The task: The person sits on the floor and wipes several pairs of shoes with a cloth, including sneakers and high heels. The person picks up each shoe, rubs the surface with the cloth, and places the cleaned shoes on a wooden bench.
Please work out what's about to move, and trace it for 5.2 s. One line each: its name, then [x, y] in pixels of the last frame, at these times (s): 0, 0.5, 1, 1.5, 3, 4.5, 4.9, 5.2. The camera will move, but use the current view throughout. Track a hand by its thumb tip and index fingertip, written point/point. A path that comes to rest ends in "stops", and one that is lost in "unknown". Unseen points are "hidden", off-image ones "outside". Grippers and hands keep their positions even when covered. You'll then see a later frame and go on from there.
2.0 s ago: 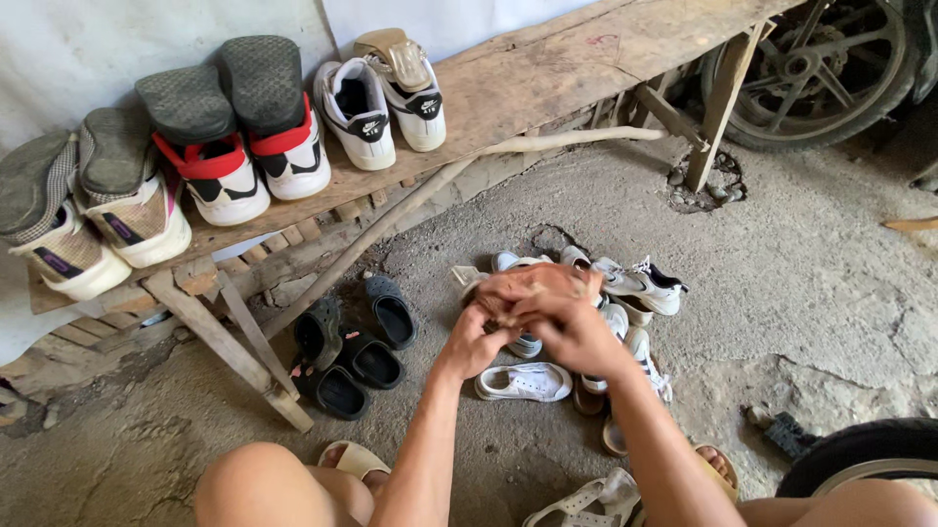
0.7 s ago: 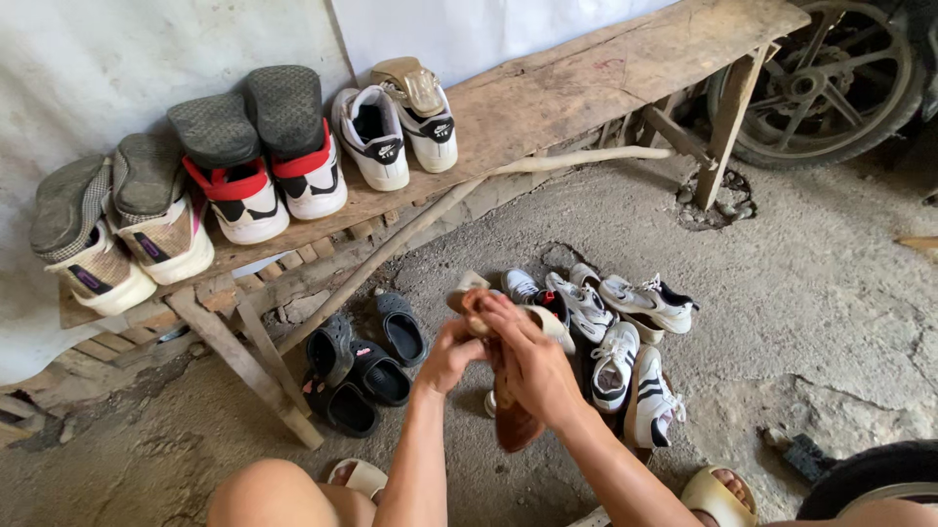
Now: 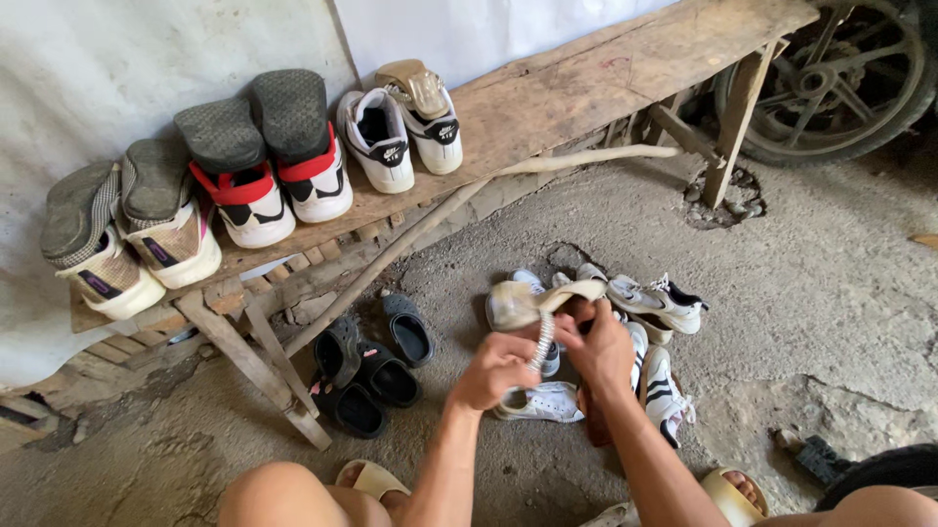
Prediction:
beige pointed high-heel shoe: [545, 302] [532, 319] [526, 329] [515, 300] [482, 329] [510, 309] [500, 307] [491, 309]
brown cloth: [592, 410] [568, 390] [576, 396] [576, 346] [543, 315] [523, 392] [527, 338] [524, 382]
left hand: [531, 378]/[531, 385] [558, 377]/[554, 334] [572, 360]/[559, 306] [500, 329]/[511, 281] [531, 358]/[520, 315] [481, 321]/[504, 307] [482, 318]/[501, 295] [475, 318]/[497, 296]
right hand: [560, 324]/[591, 313] [571, 319]/[571, 324] [563, 322]/[565, 310] [616, 286]/[613, 271] [581, 295]/[565, 275] [524, 341]/[532, 320] [540, 315]/[544, 299] [529, 334]/[534, 322]

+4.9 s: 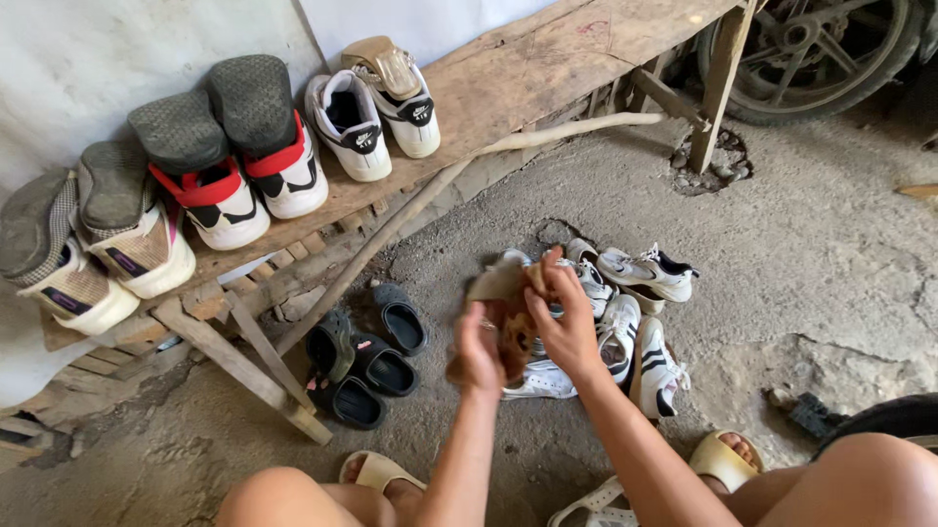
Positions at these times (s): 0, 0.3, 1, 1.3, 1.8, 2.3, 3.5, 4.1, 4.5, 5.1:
beige pointed high-heel shoe: [492, 296] [483, 298] [485, 292] [485, 318] [497, 311] [495, 292] [466, 330] [484, 293] [479, 303] [470, 289]
brown cloth: [522, 325] [522, 369] [540, 334] [533, 340] [535, 312] [517, 336] [548, 292] [562, 282] [518, 336] [512, 324]
left hand: [474, 308]/[493, 283] [467, 308]/[490, 284] [446, 304]/[487, 284] [493, 311]/[513, 288] [489, 307]/[515, 280] [484, 305]/[502, 276] [544, 357]/[534, 315] [504, 318]/[508, 277] [447, 307]/[465, 286] [420, 301]/[469, 276]
right hand: [533, 301]/[537, 285] [525, 321]/[529, 308] [551, 297]/[555, 282] [529, 321]/[530, 301] [536, 313]/[538, 295] [529, 318]/[529, 306] [531, 336]/[501, 326] [530, 315]/[519, 287] [536, 300]/[530, 275] [509, 312]/[516, 303]

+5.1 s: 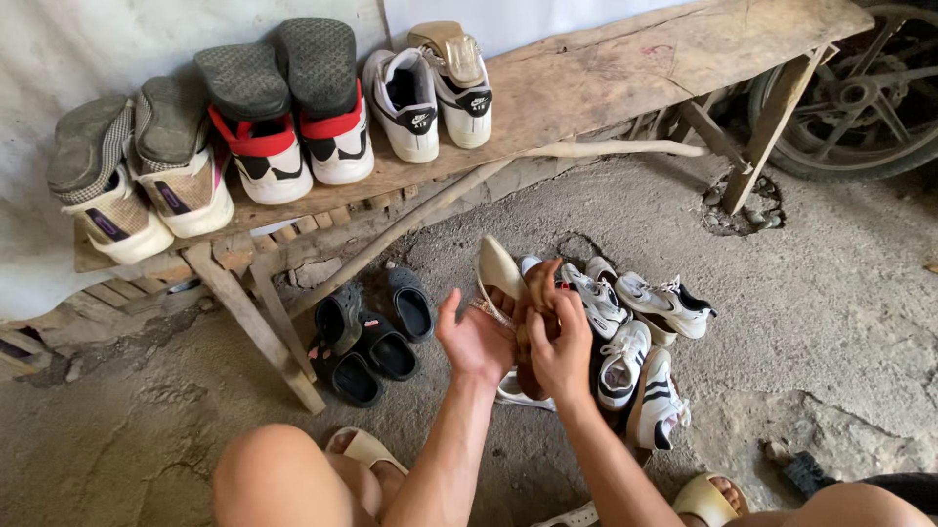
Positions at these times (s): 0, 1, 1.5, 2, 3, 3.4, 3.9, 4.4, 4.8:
beige pointed high-heel shoe: [501, 287] [511, 310] [510, 307] [545, 283] [510, 294] [525, 274] [553, 292] [553, 308] [556, 316]
brown cloth: [536, 329] [527, 379] [525, 375] [552, 360] [540, 354] [571, 362] [561, 382] [568, 377] [574, 371]
left hand: [450, 290]/[501, 273] [444, 301]/[504, 282] [460, 290]/[487, 290] [506, 308]/[518, 310] [536, 319]/[529, 291] [534, 336]/[531, 293] [540, 356]/[543, 315] [537, 349]/[536, 316] [538, 350]/[539, 332]
right hand: [535, 317]/[544, 308] [559, 340]/[539, 326] [536, 330]/[534, 301] [582, 310]/[573, 290] [557, 326]/[550, 298] [585, 310]/[593, 310] [558, 315]/[566, 313] [577, 310]/[582, 313] [581, 314]/[575, 320]

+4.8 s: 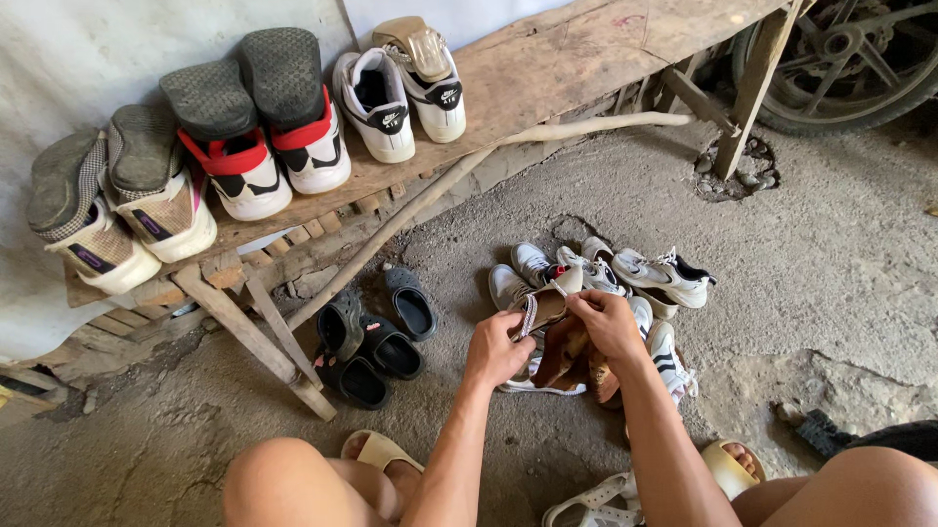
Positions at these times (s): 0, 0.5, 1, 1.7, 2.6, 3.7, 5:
brown cloth: [569, 356] [567, 365] [555, 370] [563, 370] [556, 363] [559, 358] [567, 371]
left hand: [530, 338]/[530, 321] [525, 346]/[524, 330] [531, 344]/[526, 324] [524, 336]/[516, 316] [529, 328]/[523, 307] [530, 328]/[528, 308] [541, 320]/[520, 306]
right hand: [570, 298]/[566, 305] [564, 306]/[560, 314] [562, 305]/[556, 310] [550, 314]/[557, 315] [545, 313]/[549, 318] [555, 301]/[550, 310] [566, 303]/[558, 311]

